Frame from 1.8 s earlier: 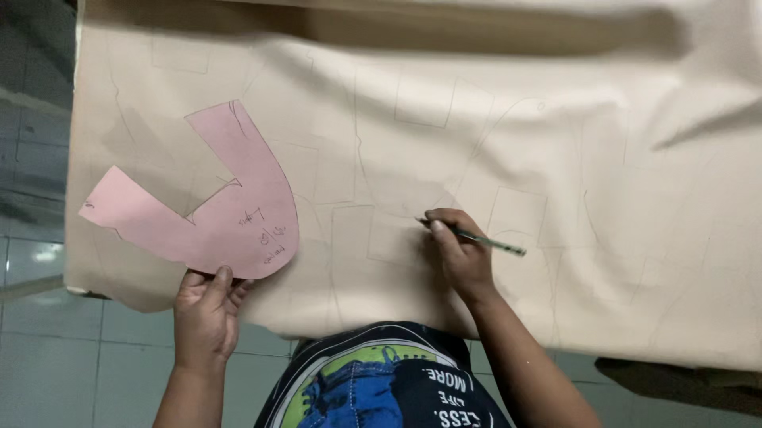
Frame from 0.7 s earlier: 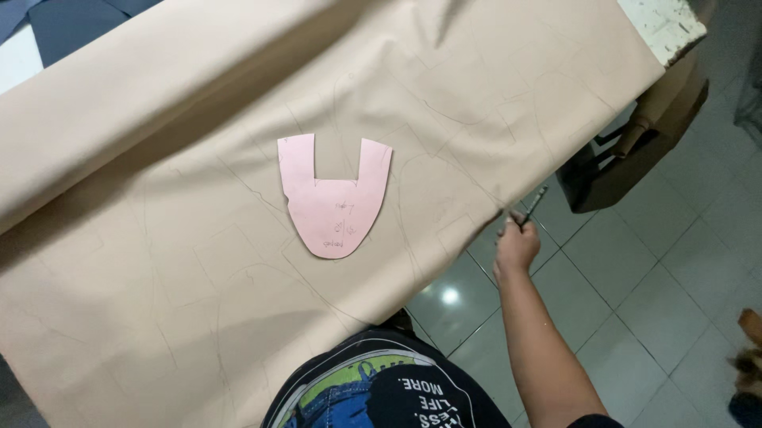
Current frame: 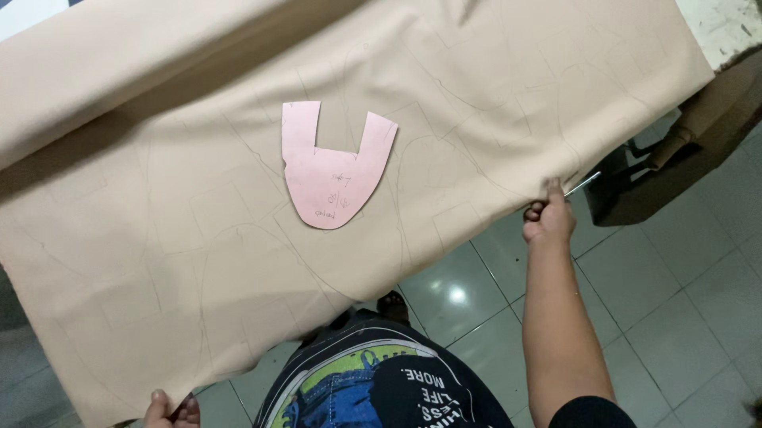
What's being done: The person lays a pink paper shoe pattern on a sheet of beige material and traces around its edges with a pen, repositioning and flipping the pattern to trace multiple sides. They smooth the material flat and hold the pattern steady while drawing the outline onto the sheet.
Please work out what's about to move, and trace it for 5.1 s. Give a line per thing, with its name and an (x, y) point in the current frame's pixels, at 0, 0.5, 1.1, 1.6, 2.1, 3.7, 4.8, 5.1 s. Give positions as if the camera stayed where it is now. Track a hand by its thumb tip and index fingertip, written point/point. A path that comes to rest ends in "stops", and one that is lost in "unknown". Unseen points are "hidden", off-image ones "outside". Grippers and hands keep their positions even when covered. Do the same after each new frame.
pink paper shoe pattern: (332, 178) (332, 178) (332, 178) (354, 239) (338, 223) hidden (285, 268) (285, 268)
dark green pen: (576, 188) (600, 211) (587, 250) (408, 233) (399, 216) outside (517, 1) outside
large beige material sheet: (321, 172) (334, 174) (337, 176) (322, 151) (350, 100) (319, 139) (384, 166) (381, 166)
left hand: (160, 374)/(181, 376) (159, 412)/(161, 411) outside outside (185, 407)/(149, 417) unknown
right hand: (553, 178)/(548, 186) (561, 216)/(567, 224) (559, 254)/(563, 261) (402, 249)/(411, 261) (387, 234)/(399, 247) (316, 2)/outside outside outside

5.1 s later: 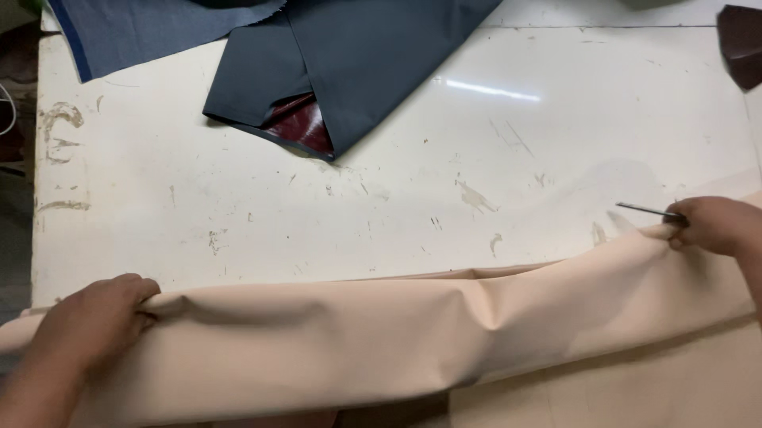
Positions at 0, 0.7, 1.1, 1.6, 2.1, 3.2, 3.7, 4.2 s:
dark green pen: (648, 210) (633, 195) (545, 409) outside outside hidden hidden hidden
large beige material sheet: (405, 345) (404, 219) (400, 282) (420, 272) (435, 240) (461, 198) (454, 203) (416, 203)
left hand: (138, 316)/(144, 303) (242, 313)/(214, 272) outside outside outside outside outside outside
right hand: (674, 239)/(668, 225) (632, 207)/(644, 199) (548, 417)/(577, 405) outside outside unknown

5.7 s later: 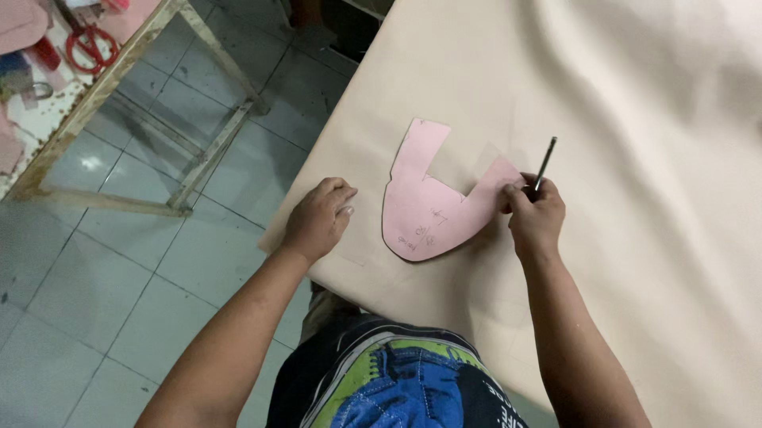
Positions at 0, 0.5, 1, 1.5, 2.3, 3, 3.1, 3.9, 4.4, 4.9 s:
pink paper shoe pattern: (432, 212) (343, 152) (338, 251) (364, 286) (384, 153) (382, 150) (383, 151) (385, 157) stops
dark green pen: (544, 166) (444, 194) (445, 258) (421, 310) (471, 177) (469, 170) (467, 169) (461, 172) stops
left hand: (352, 212)/(355, 191) (361, 222)/(363, 181) (288, 227)/(310, 227) (275, 196)/(290, 217) (344, 149)/(341, 134) (360, 171)/(373, 134) (360, 171)/(373, 134) (356, 178)/(370, 137) (360, 199)/(374, 149) (361, 201)/(372, 149)
right hand: (514, 187)/(522, 180) (433, 207)/(424, 202) (416, 266)/(414, 263) (395, 308)/(390, 301) (443, 190)/(459, 187) (440, 188)/(450, 196) (440, 189)/(449, 198) (437, 193)/(450, 204) stops

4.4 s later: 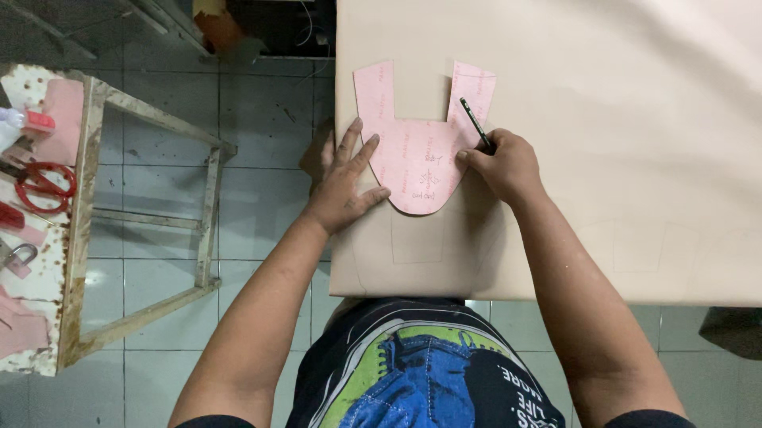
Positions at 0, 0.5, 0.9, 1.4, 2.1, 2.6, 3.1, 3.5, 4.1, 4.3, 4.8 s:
pink paper shoe pattern: (419, 150) (420, 151) (424, 152) (390, 134) (437, 153) (427, 151) stops
dark green pen: (475, 124) (476, 126) (476, 127) (416, 104) (364, 45) (412, 29) (428, 103) (465, 84) (489, 53) (524, 60) (491, 184)
left hand: (388, 198)/(378, 140) (391, 199)/(377, 142) (402, 205)/(384, 145) (425, 193)/(416, 167) (403, 174)/(397, 131) (387, 119)/(369, 101) (389, 153)/(376, 114) (420, 154)/(393, 124) (393, 176)/(434, 131) (392, 171)/(435, 133) (398, 165)/(429, 132)
right hand: (462, 156)/(481, 159) (462, 158)/(482, 160) (465, 158)/(486, 159) (407, 133)/(409, 131) (352, 66)/(357, 67) (395, 45)/(401, 50) (408, 110)/(410, 110) (452, 93)/(454, 96) (469, 57)/(472, 59) (501, 66)/(502, 70) (470, 184)/(474, 177)

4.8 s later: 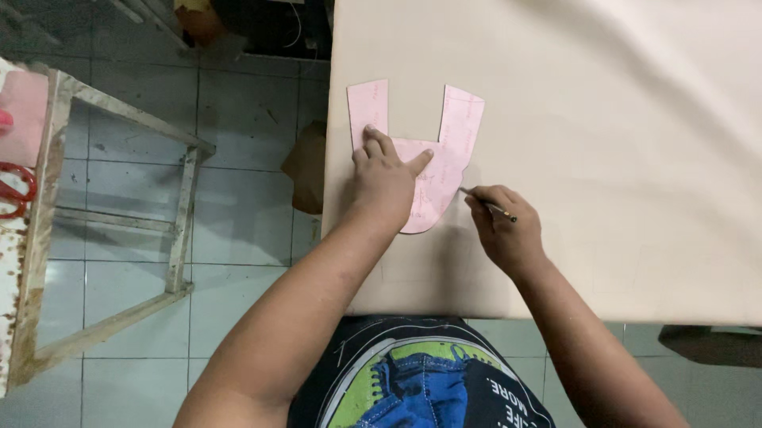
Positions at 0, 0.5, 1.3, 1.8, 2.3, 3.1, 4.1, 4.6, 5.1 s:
pink paper shoe pattern: (423, 172) (411, 169) (405, 167) (378, 169) (365, 166) (578, 151) (556, 164) stops
dark green pen: (489, 204) (406, 231) (459, 221) (665, 393) (656, 298) (647, 195) (631, 192) stops
left hand: (394, 182)/(425, 148) (374, 173)/(378, 157) (368, 174)/(365, 155) (343, 175)/(328, 155) (333, 174)/(325, 155) (485, 234)/(478, 196) (489, 241)/(486, 222) (488, 240)/(489, 223) (481, 241)/(488, 224)
right hand: (468, 203)/(472, 197) (389, 226)/(390, 221) (455, 240)/(444, 225) (619, 408)/(626, 413) outside (624, 218)/(632, 201) (613, 222)/(619, 222) stops

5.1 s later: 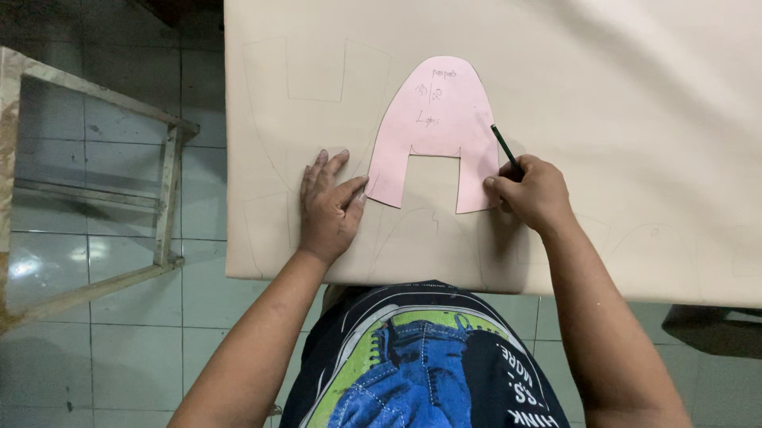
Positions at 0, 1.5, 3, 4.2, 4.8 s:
left hand: (358, 199)/(366, 183) (360, 196)/(364, 182) (380, 184)/(383, 160) (366, 195)/(386, 164) (369, 188)/(389, 170)

